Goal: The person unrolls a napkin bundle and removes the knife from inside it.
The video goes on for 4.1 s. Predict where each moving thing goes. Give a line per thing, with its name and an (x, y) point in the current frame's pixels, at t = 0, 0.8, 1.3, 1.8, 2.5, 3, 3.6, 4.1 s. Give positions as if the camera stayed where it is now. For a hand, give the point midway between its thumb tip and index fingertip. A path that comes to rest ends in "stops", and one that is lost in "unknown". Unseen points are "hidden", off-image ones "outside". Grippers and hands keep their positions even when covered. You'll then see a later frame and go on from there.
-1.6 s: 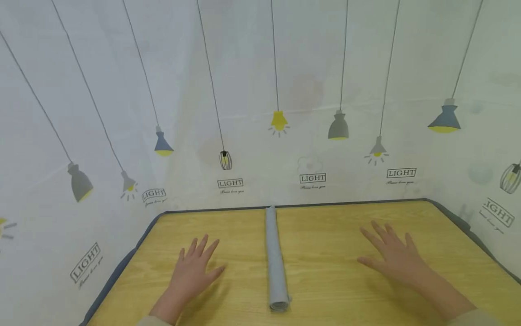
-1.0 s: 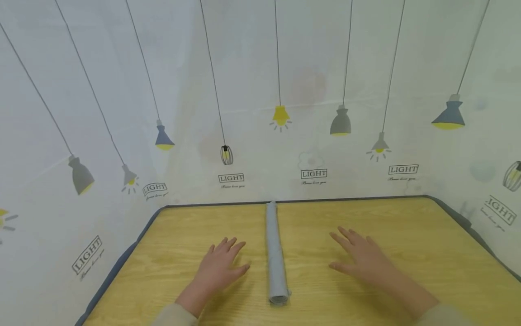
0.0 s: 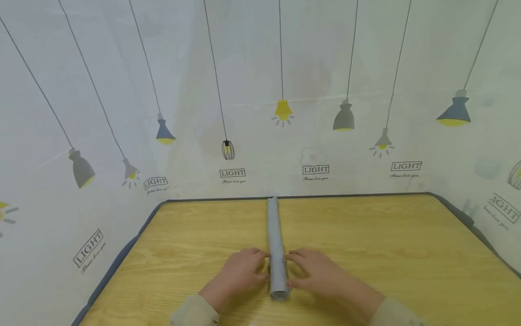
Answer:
gray cloth napkin: (276, 248) (282, 247) (288, 245) (294, 244) (296, 246) (295, 253) stops
left hand: (269, 260) (279, 257) (289, 258) (299, 262) (309, 269) (304, 268) (301, 265) (296, 275)
right hand: (285, 262) (291, 268) (301, 273) (309, 275) (329, 274) (328, 272) (310, 271) (310, 273)

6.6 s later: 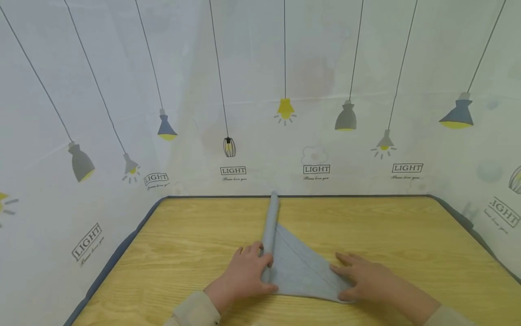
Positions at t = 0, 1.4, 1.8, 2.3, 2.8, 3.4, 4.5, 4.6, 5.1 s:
left hand: (273, 272) (268, 269) (267, 274) (264, 271) (259, 266) (259, 269) (256, 270) (256, 270) (253, 266)
right hand: (331, 276) (346, 278) (347, 278) (351, 278) (356, 278) (363, 279) (374, 281) (375, 281) (381, 282)

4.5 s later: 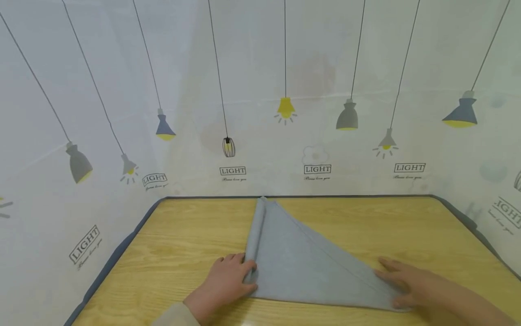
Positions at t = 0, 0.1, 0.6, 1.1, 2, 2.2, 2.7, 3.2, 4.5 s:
left hand: (257, 273) (256, 272) (253, 268) (253, 271) (249, 267) (249, 270) (245, 268) (241, 268) (229, 266)
right hand: (376, 283) (378, 283) (383, 284) (387, 285) (393, 286) (393, 286) (398, 286) (400, 287) (407, 287)

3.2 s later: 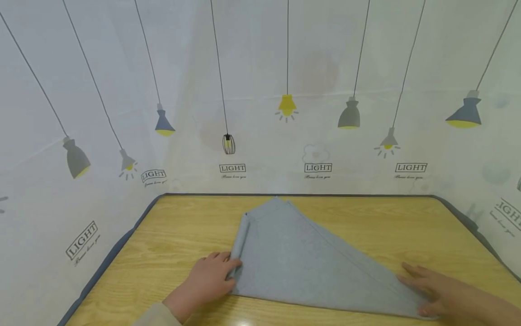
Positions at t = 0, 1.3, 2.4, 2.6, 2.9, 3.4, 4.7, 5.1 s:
iridescent table knife: hidden (235, 224) (229, 230) (227, 231) (223, 236) (222, 237) (208, 241) (203, 243)
left hand: (239, 266) (228, 264) (222, 264) (223, 264) (219, 266) (212, 265) (202, 267) (198, 266)
right hand: (399, 287) (406, 288) (412, 290) stops

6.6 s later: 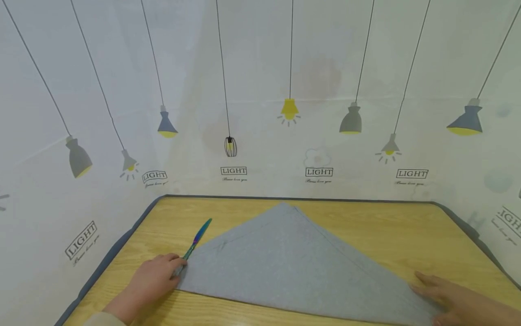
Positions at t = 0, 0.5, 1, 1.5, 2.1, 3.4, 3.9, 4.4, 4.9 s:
iridescent table knife: (192, 247) (192, 247) (190, 248) (186, 246) (184, 246) stops
left hand: (188, 267) (186, 268) (184, 265) (180, 264) (182, 266) (167, 259) (158, 256) (160, 251) (175, 238)

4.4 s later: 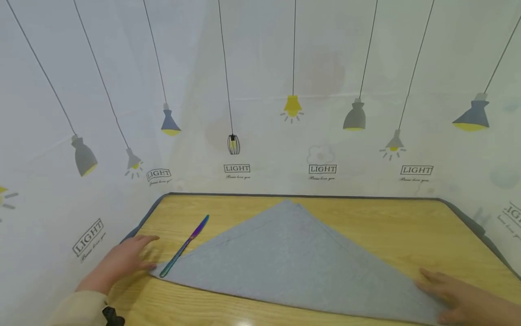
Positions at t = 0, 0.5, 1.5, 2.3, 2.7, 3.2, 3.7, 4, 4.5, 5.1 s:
iridescent table knife: (186, 244) (186, 244) (186, 244) (187, 243) (189, 242) (190, 244) (191, 238) (196, 230) (202, 217) (204, 221)
left hand: (165, 248) (180, 236) (195, 236) (194, 240) (195, 243) (195, 245) (196, 238) (202, 230) (208, 216) (209, 218)

